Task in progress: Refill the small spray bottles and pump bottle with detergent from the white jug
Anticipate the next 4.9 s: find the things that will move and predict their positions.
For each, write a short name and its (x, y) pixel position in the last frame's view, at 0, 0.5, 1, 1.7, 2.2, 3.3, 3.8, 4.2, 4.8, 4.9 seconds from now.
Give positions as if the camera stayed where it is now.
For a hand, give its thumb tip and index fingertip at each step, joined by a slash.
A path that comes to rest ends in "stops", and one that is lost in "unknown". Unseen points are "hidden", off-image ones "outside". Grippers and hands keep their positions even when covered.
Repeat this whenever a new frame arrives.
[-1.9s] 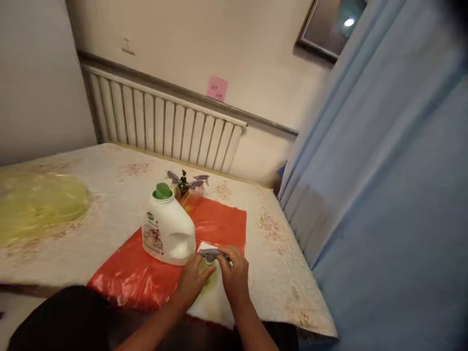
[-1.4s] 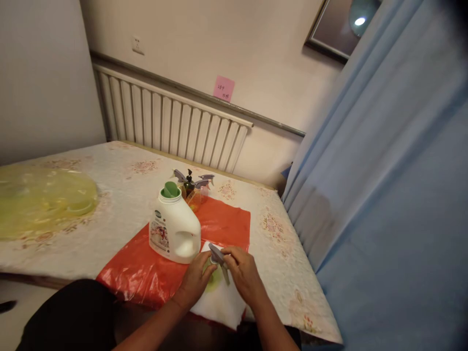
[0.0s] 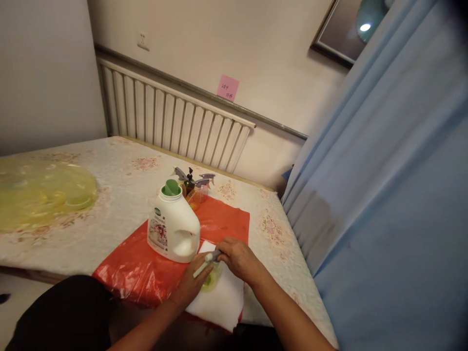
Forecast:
clear yellow spray bottle: (211, 278) (211, 277) (209, 275) (212, 276) (209, 275) (213, 225) (192, 211) stops
gray trigger spray head: (214, 256) (212, 251) (214, 250) (216, 252) (216, 255) (227, 209) (198, 196) stops
left hand: (212, 263)/(216, 256) (212, 265)/(215, 258) (214, 265)/(215, 260) (213, 266)/(215, 256) (213, 271)/(212, 254) (206, 269)/(208, 269) unknown
right hand: (219, 255)/(216, 258) (216, 256)/(217, 257) (216, 256)/(216, 257) (215, 269)/(210, 258) (213, 269)/(211, 261) (218, 218)/(219, 218) (192, 206)/(193, 205) (208, 224)/(207, 219) (236, 253)/(232, 271) (236, 252)/(231, 272)

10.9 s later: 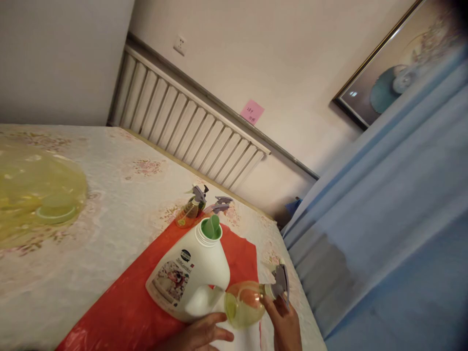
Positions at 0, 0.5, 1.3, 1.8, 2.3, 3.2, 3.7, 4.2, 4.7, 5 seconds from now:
clear yellow spray bottle: (244, 303) (233, 338) (223, 344) (222, 344) (222, 334) (225, 333) (226, 335) (226, 336) stops
gray trigger spray head: (280, 284) (270, 307) (265, 328) (262, 328) (260, 316) (263, 319) (268, 323) (273, 333) (272, 332) (281, 330)
right hand: (261, 294)/(262, 290) (255, 322)/(255, 313) (251, 342)/(248, 323) (248, 341)/(251, 318) (253, 335)/(254, 311) (256, 327)/(259, 305) (290, 314)/(270, 304) (280, 323)/(269, 310) (272, 333)/(267, 312) (283, 324)/(275, 311)

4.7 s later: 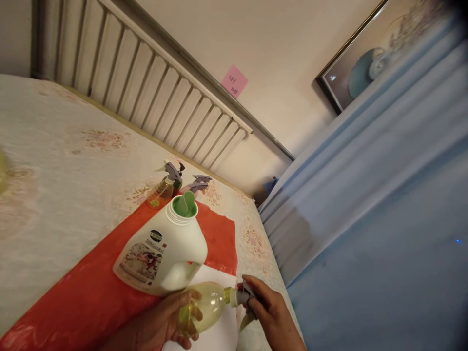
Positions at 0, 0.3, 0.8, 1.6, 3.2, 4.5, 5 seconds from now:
clear yellow spray bottle: (203, 305) (205, 306) (204, 307) (203, 309) (206, 314) (198, 319) (193, 330)
gray trigger spray head: (245, 294) (253, 292) (268, 290) (289, 289) (217, 257) stops
left hand: (190, 289)/(199, 297) (189, 290)/(201, 298) (188, 290)/(200, 297) (186, 291)/(198, 298) (186, 299)/(202, 302) outside/(206, 292) outside/(198, 318)
right hand: (245, 295)/(241, 278) (255, 287)/(248, 277) (270, 289)/(265, 277) (293, 284)/(290, 273) (225, 250)/(229, 251) (193, 334)/(199, 295) (207, 274)/(211, 258)

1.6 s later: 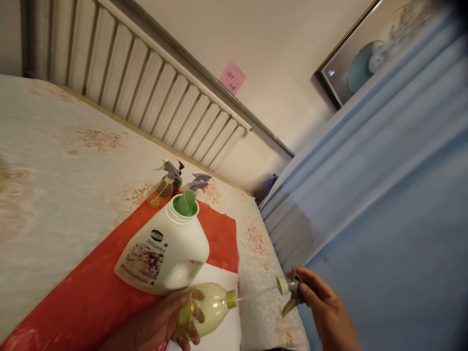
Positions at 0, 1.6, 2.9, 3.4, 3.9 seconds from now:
clear yellow spray bottle: (207, 307) (210, 312) (202, 318) (198, 329) (197, 329)
gray trigger spray head: (292, 286) (219, 256) stops
left hand: (189, 291)/(202, 297) (189, 298)/(205, 300) (196, 350)/(209, 291) outside/(202, 317) outside/(204, 318)
right hand: (296, 281)/(292, 270) (226, 248)/(231, 249) (198, 333)/(202, 293) (210, 273)/(213, 257) (182, 267)/(183, 256)

